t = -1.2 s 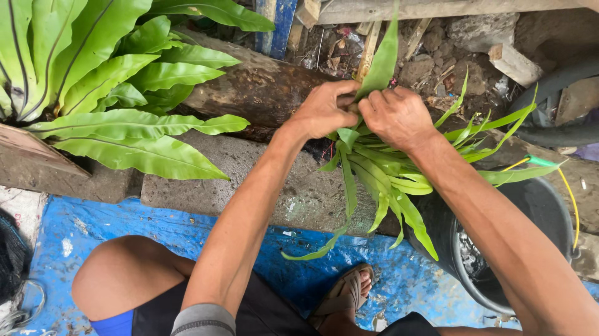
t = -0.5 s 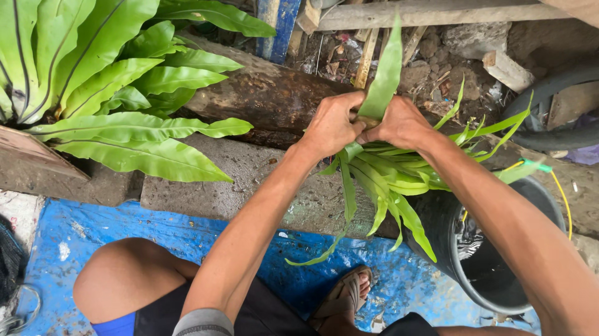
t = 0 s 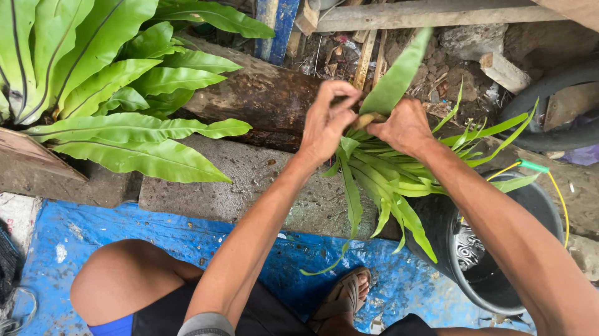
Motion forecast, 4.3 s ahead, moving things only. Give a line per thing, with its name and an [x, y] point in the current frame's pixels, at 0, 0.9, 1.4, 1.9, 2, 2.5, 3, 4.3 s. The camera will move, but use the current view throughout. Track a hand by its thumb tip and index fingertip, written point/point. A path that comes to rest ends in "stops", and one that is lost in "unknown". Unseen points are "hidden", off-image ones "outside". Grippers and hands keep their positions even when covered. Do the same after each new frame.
small yellow-brown sponge: [367, 119] [374, 121] [391, 115] [423, 116] [432, 117] outside [462, 236] hidden
left hand: [349, 112]/[349, 91] [370, 136]/[361, 126] [372, 136]/[362, 133] [369, 139]/[362, 140] [369, 141]/[362, 140] [366, 158]/[367, 151] [360, 174]/[372, 159] [365, 159]/[369, 151]
right hand: [370, 128]/[372, 114] [376, 126]/[368, 110] [396, 122]/[391, 107] [434, 118]/[426, 102] [444, 120]/[435, 102] [570, 201]/[567, 178] [474, 246]/[458, 230] [371, 144]/[357, 139]

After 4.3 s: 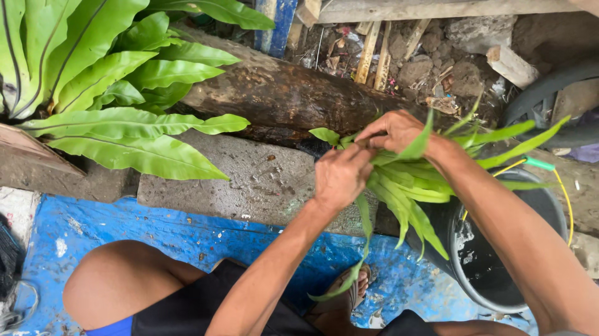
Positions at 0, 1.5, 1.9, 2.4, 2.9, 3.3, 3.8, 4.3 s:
small yellow-brown sponge: hidden [370, 135] [389, 115] [423, 99] [521, 93] [538, 101] [562, 242] [508, 235]
left hand: [367, 163]/[370, 155] [381, 160]/[372, 125] [382, 140]/[381, 136] [401, 129]/[403, 120] [427, 113]/[435, 99] [441, 129]/[436, 111] [322, 157]/[330, 144] [357, 193]/[362, 166]
right hand: [372, 145]/[358, 140] [379, 144]/[374, 130] [398, 127]/[392, 110] [426, 114]/[421, 93] [511, 101]/[528, 81] [529, 117]/[552, 114] [556, 239]/[556, 233] [503, 238]/[507, 225]

